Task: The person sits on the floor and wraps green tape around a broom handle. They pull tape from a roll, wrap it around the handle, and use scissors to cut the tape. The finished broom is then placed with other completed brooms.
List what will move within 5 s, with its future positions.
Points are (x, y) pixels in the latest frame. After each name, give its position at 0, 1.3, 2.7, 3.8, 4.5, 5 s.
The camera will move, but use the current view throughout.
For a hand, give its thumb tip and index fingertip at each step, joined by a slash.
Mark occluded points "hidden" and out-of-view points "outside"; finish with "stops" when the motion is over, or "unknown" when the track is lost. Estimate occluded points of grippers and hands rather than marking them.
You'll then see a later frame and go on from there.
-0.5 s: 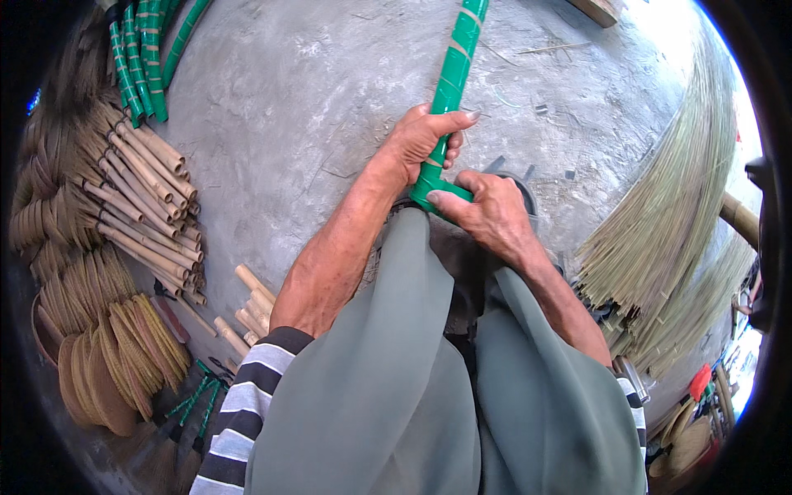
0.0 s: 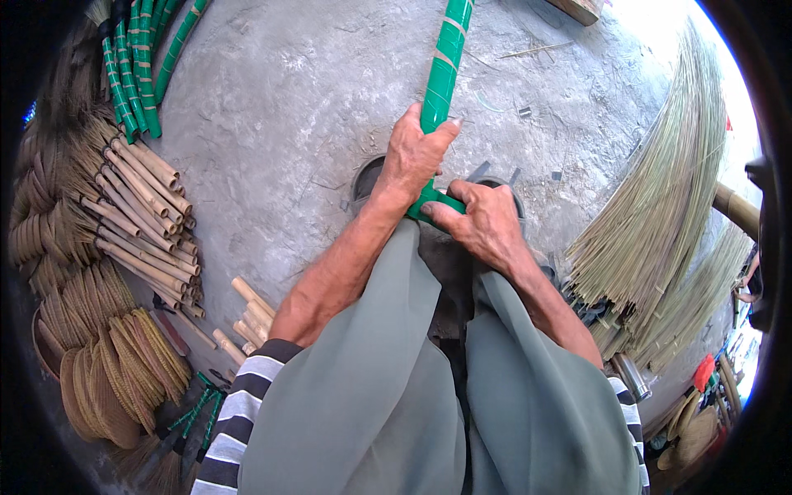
grass broom with green-taped handle: (452, 43) (483, 44) (496, 43) (493, 38) (542, 61) (546, 64)
roll of green tape: (452, 205) (475, 220) hidden (463, 219) (528, 227) (547, 237)
scissors with dark wrapped handles: hidden hidden hidden hidden (581, 282) (542, 278)
left hand: (460, 123)/(443, 126) (494, 142)/(481, 147) (504, 144)/(488, 140) (472, 173)/(450, 179) (534, 197)/(506, 205) (538, 199)/(518, 216)
right hand: (431, 207)/(455, 214) (457, 206)/(481, 220) (552, 314)/(562, 303) (540, 357)/(545, 341) (569, 318)/(560, 307) (543, 304)/(527, 299)

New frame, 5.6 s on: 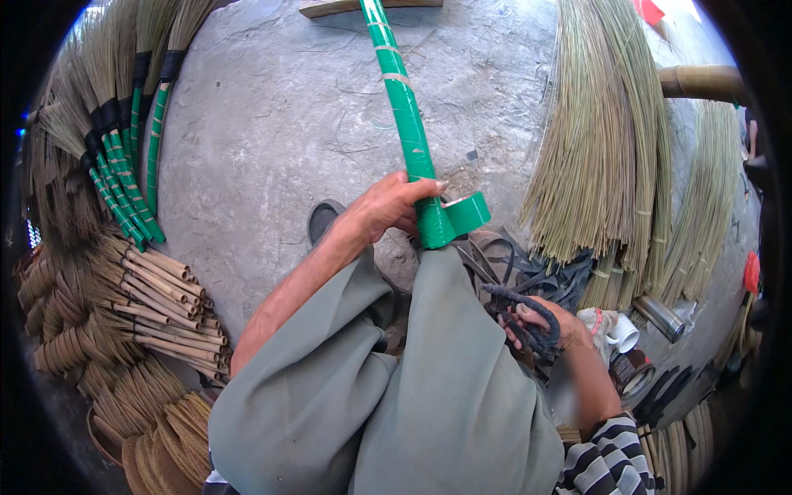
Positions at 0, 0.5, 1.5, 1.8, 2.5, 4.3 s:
grass broom with green-taped handle: (395, 74) (398, 76) (395, 76) (389, 78) (394, 73) (422, 38)
roll of green tape: (465, 213) (467, 207) (458, 200) (447, 192) (621, 156) (632, 158)
scissors with dark wrapped handles: (500, 295) (494, 276) hidden hidden hidden hidden
left hand: (440, 187)/(438, 202) (443, 186)/(441, 198) (439, 188)/(438, 197) (428, 195)/(429, 199) (439, 127)/(431, 134) (451, 34)/(449, 51)
right hand: (518, 312)/(501, 322) (507, 285)/(489, 303) (512, 271)/(514, 262) (458, 190)/(448, 190) (614, 176)/(624, 164) (450, 216)/(468, 193)

